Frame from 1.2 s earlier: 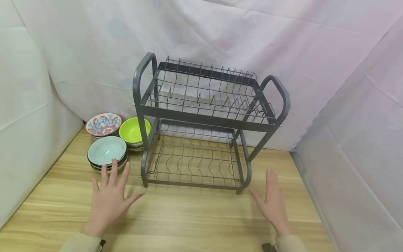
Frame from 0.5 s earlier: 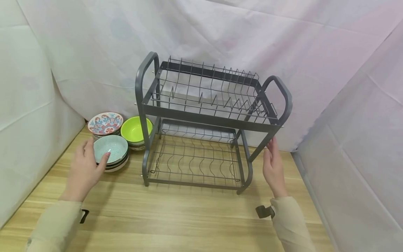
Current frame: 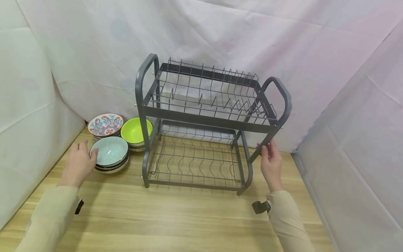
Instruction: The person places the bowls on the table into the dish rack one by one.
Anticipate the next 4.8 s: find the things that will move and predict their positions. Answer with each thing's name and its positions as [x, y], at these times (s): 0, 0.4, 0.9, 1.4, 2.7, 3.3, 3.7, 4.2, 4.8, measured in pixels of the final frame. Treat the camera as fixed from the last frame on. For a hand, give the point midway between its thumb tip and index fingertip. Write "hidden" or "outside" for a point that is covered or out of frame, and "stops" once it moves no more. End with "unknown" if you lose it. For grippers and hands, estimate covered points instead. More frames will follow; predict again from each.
light blue ceramic bowl: [109, 151] [110, 151] [110, 151] [110, 151] [109, 150] [110, 151] [111, 159] [124, 179] [156, 196]
left hand: [87, 145] [90, 147] [92, 149] [91, 148] [89, 144] [89, 144] [90, 153] [106, 170] [143, 183]

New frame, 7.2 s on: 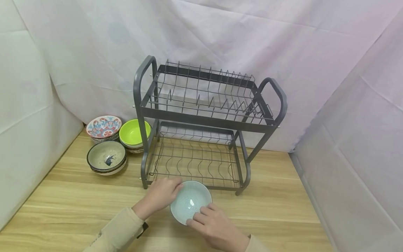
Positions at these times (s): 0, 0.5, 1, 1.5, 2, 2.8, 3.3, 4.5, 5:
light blue ceramic bowl: [191, 202] [191, 199] [194, 184] [193, 170] [182, 154] [180, 141] [179, 139] [175, 137] [175, 134]
left hand: [181, 189] [181, 183] [157, 168] [143, 160] stops
right hand: [191, 226] [195, 222] [194, 205] [193, 185] [189, 161] [188, 142] [188, 140] [184, 139] [183, 137]

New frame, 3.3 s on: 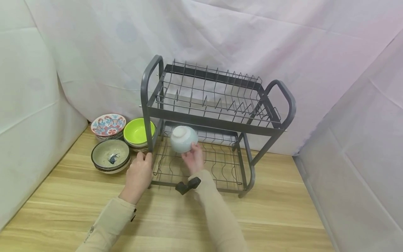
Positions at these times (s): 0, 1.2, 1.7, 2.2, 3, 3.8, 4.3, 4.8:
light blue ceramic bowl: [184, 139] [179, 137] [179, 135] [175, 132] stops
right hand: [192, 140] [188, 140] [187, 138] [182, 135] [182, 138] [191, 136] [210, 160] [253, 157]

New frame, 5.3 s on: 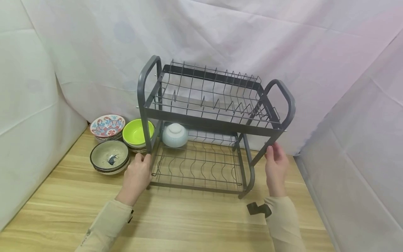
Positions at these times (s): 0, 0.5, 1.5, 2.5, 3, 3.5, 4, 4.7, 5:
beige bowl with dark rim and blue fish pattern: [110, 155] [110, 155] [110, 155] [111, 155] [111, 155] [111, 155] [111, 154] [111, 175] [117, 187]
left hand: [145, 162] [145, 163] [122, 149] [90, 156] [89, 157] [90, 155] [89, 147] [94, 163] [102, 174]

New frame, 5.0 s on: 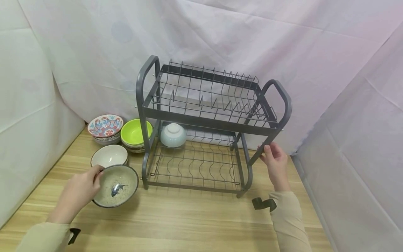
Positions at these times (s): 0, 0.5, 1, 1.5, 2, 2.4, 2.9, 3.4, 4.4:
beige bowl with dark rim and blue fish pattern: [116, 186] [133, 200] [153, 207] [167, 208] [179, 205] [182, 205] [184, 204] [187, 194] [208, 149]
left hand: [100, 174] [123, 184] [146, 190] [162, 189] [174, 187] [179, 186] [179, 185] [176, 173] [146, 160]
right hand: [265, 145] [265, 145] [265, 145] [266, 146] [199, 197] [185, 224] [187, 226] [193, 214] [217, 153]

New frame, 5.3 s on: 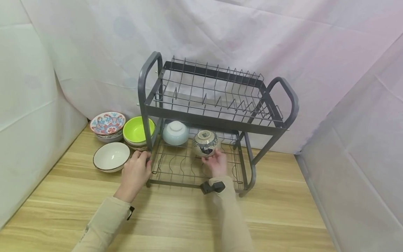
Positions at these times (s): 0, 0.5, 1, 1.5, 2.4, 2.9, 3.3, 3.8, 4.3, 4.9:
beige bowl with dark rim and blue fish pattern: [206, 143] [205, 140] [203, 137] stops
right hand: [215, 148] [215, 144] [212, 141] [210, 136] [211, 140] [208, 139] [212, 140] [228, 155] [275, 149] [270, 143]

